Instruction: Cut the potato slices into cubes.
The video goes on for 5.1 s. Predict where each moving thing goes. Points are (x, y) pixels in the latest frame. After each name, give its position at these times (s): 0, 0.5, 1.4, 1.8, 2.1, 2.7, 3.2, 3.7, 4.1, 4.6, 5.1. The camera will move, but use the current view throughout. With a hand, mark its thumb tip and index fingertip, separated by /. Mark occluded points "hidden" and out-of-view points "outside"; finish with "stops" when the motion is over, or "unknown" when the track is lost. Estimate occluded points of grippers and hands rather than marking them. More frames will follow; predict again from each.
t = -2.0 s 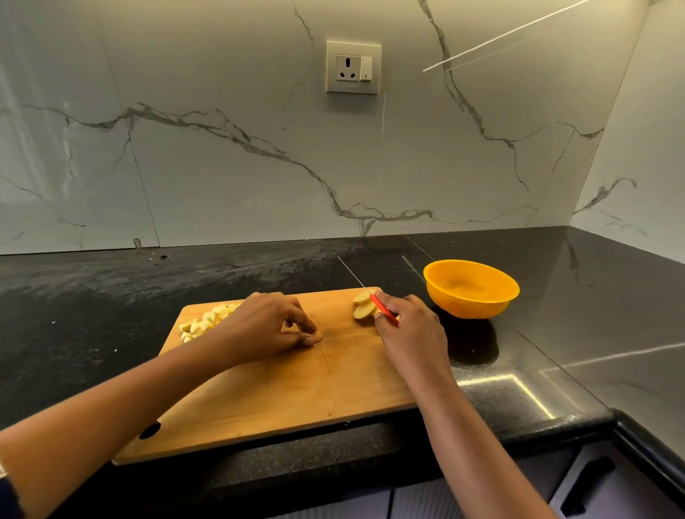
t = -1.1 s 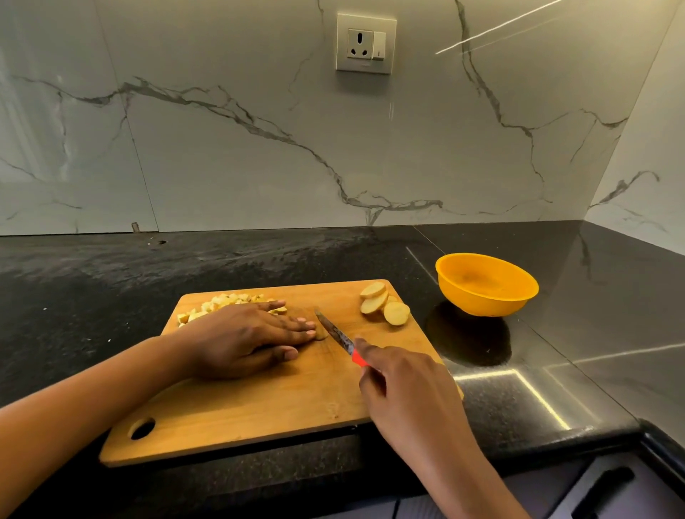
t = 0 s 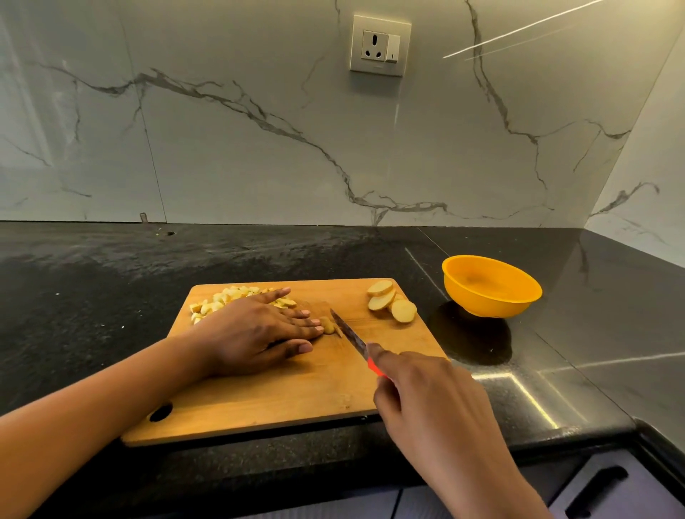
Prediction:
red-handled knife: (361, 347) (338, 335) (389, 351) (379, 301) (393, 299) (380, 326) (351, 357) (346, 353) (351, 347) (351, 356) (337, 350)
left hand: (307, 341)/(327, 329) (309, 339)/(330, 327) (309, 326)/(321, 312) (329, 331)/(341, 305) (320, 327)/(351, 324) (330, 327)/(321, 300) (322, 373)/(315, 311) (321, 374)/(314, 311) (315, 372)/(317, 310) (282, 361)/(316, 326) (282, 351)/(318, 329)
right hand: (367, 353)/(356, 301) (343, 348)/(334, 300) (397, 355)/(381, 311) (385, 315)/(387, 280) (396, 315)/(402, 282) (386, 332)/(383, 299) (350, 362)/(345, 329) (344, 359)/(341, 321) (349, 355)/(347, 314) (356, 364)/(350, 316) (341, 356)/(334, 306)

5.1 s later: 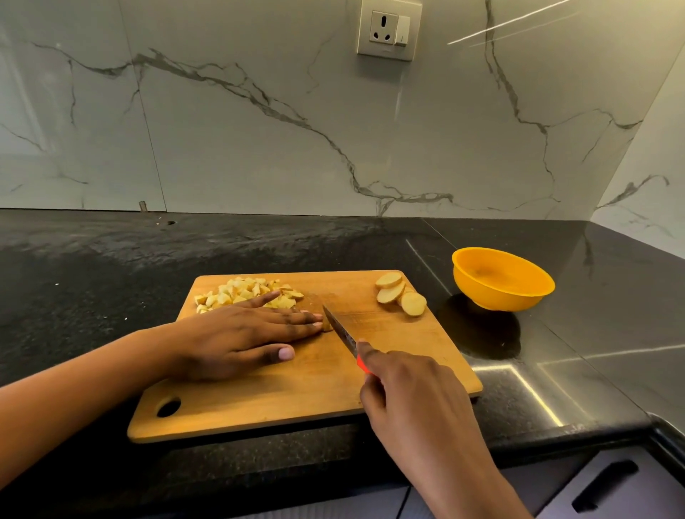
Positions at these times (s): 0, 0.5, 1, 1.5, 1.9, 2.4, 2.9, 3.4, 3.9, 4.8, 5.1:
red-handled knife: (351, 345) (342, 342) (342, 340) (332, 339) (375, 288) (376, 280) (376, 282) (379, 283) (404, 267) (432, 261) (433, 260)
small potato end slice: (324, 323) (326, 323) (321, 324) (326, 322) (324, 323) (288, 310) hidden hidden hidden hidden hidden
thick round potato slice: (389, 279) (389, 279) (389, 279) (389, 279) (389, 279) (389, 279) (389, 279) (389, 279) (389, 279) (392, 277) (368, 283)
left hand: (293, 345)/(328, 322) (295, 346)/(329, 322) (291, 351)/(324, 325) (291, 353)/(326, 323) (316, 334)/(327, 305) (291, 292)/(302, 287) (301, 302)/(312, 297) (272, 260)/(281, 252) (288, 267)/(287, 266) (392, 284)/(402, 270) (371, 304)/(385, 281)
right hand: (355, 351)/(347, 299) (348, 370)/(341, 311) (344, 349)/(339, 296) (341, 367)/(330, 312) (381, 306)/(375, 266) (383, 293)/(382, 264) (382, 294)/(384, 265) (387, 293)/(390, 264) (407, 279)/(412, 253) (436, 273)/(442, 247) (435, 273)/(442, 246)

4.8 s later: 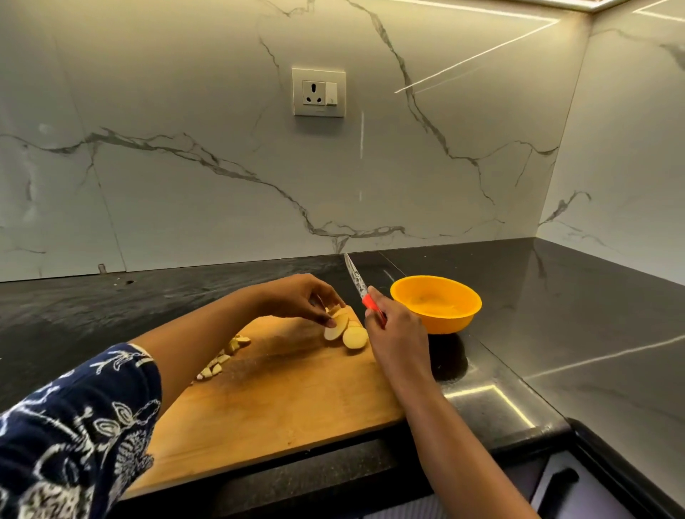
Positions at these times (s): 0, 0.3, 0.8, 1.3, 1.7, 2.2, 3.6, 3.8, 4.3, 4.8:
red-handled knife: (365, 294) (365, 294) (362, 300) (313, 361) (302, 374) (289, 366) (286, 380) (279, 374) (281, 394) (285, 385)
thick round potato slice: (334, 314) (299, 324) (277, 367) (267, 370) (263, 368) (265, 364) (261, 368) (263, 367) (266, 373) (262, 368)
left hand: (335, 320)/(345, 305) (303, 343)/(320, 319) (287, 370)/(283, 322) (266, 385)/(281, 347) (245, 401)/(277, 360) (248, 403)/(278, 364) (242, 407)/(275, 368) (242, 409)/(275, 370) (239, 409)/(274, 370) (238, 404)/(270, 368)
right hand: (368, 306)/(373, 280) (368, 306)/(373, 279) (366, 312)/(372, 286) (318, 371)/(314, 334) (304, 380)/(298, 339) (286, 373)/(280, 333) (291, 386)/(284, 337) (282, 388)/(275, 340) (288, 424)/(280, 364) (284, 394)/(281, 343)

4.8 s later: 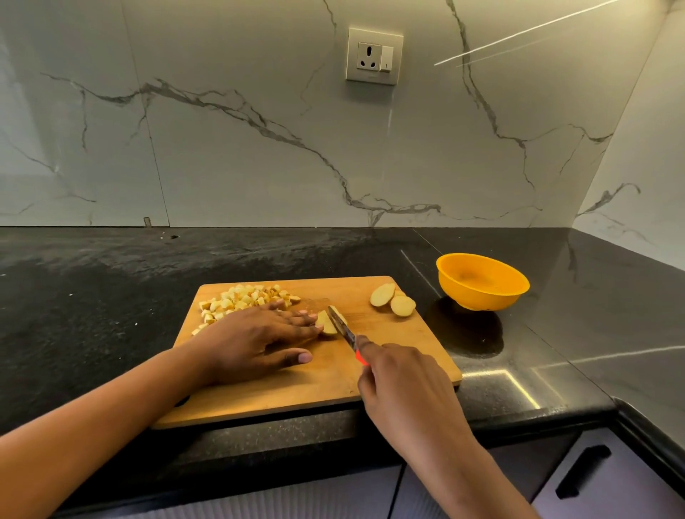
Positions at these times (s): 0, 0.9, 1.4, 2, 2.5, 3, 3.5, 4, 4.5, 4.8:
red-handled knife: (351, 339) (333, 346) (344, 358) (378, 266) stops
left hand: (309, 352)/(328, 325) (308, 352)/(330, 323) (324, 350)/(345, 320) (335, 350)/(340, 304) (360, 344)/(339, 289) (347, 348)/(340, 289) (334, 346)/(342, 330) (342, 332)/(339, 327) (332, 340)/(335, 318) (340, 339)/(344, 325)
right hand: (352, 347)/(347, 301) (340, 376)/(331, 322) (353, 382)/(341, 330) (386, 278)/(392, 249) (379, 278)/(386, 252) stops

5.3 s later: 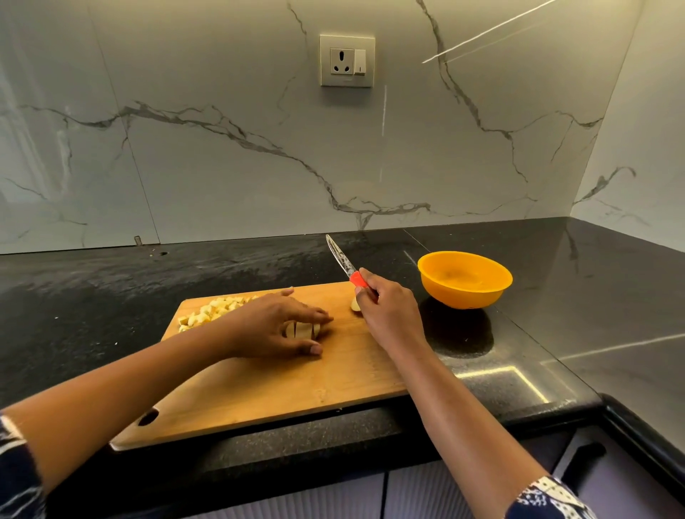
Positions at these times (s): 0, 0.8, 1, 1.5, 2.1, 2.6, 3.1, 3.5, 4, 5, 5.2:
red-handled knife: (351, 272) (357, 269) (356, 270) (368, 293) (330, 345) (331, 340) (330, 340) (353, 345) (321, 338) (322, 338) (316, 338)
left hand: (326, 346)/(339, 314) (286, 337)/(324, 323) (292, 341)/(318, 324) (298, 350)/(288, 298) (310, 356)/(295, 310) (310, 360)/(296, 313) (309, 356)/(297, 313) (275, 374)/(309, 319) (264, 385)/(308, 330) (256, 387)/(306, 331) (259, 391)/(307, 333)
right hand: (359, 283)/(366, 258) (363, 281)/(372, 258) (364, 280)/(373, 256) (371, 300)/(374, 278) (331, 369)/(335, 327) (334, 361)/(335, 323) (333, 363)/(335, 317) (355, 357)/(358, 311) (322, 357)/(325, 307) (325, 361)/(328, 308) (315, 356)/(320, 303)

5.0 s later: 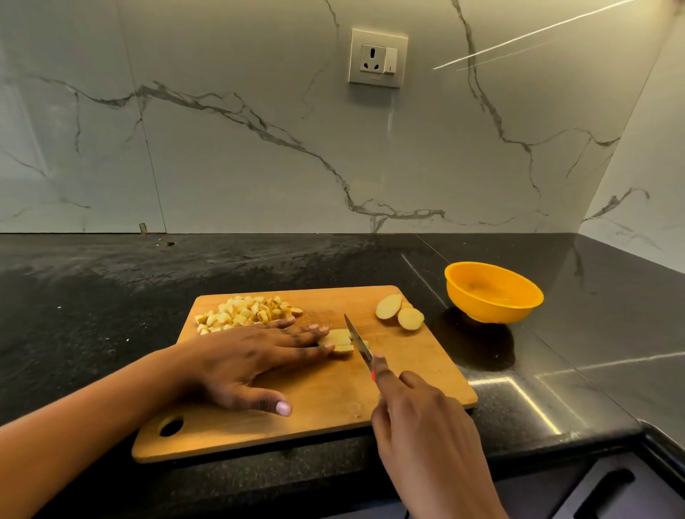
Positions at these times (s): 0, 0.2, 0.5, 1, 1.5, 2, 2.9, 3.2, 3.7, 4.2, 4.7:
red-handled knife: (364, 350) (358, 350) (350, 348) (353, 366) (340, 351) (342, 361) (336, 371) (354, 341) (378, 323) (397, 318) (397, 317)
thick round potato slice: (338, 341) (338, 340) (338, 339) (337, 339) (338, 337) (334, 339) (335, 339) (337, 338) (337, 338) (321, 329) (322, 340)
left hand: (294, 401)/(339, 339) (296, 404)/(340, 342) (296, 407)/(337, 343) (298, 405)/(339, 343) (295, 400)/(334, 340) (295, 397)/(330, 341) (293, 392)/(328, 343) (303, 369)/(319, 342) (329, 345)/(346, 315) (340, 328)/(344, 322) (348, 355)/(361, 330)
right hand: (368, 375)/(370, 318) (359, 370)/(362, 313) (354, 373)/(354, 318) (355, 402)/(354, 340) (343, 372)/(342, 319) (341, 387)/(346, 328) (335, 411)/(331, 347) (363, 408)/(350, 344) (399, 379)/(383, 332) (408, 336)/(404, 296) (408, 335)/(404, 297)

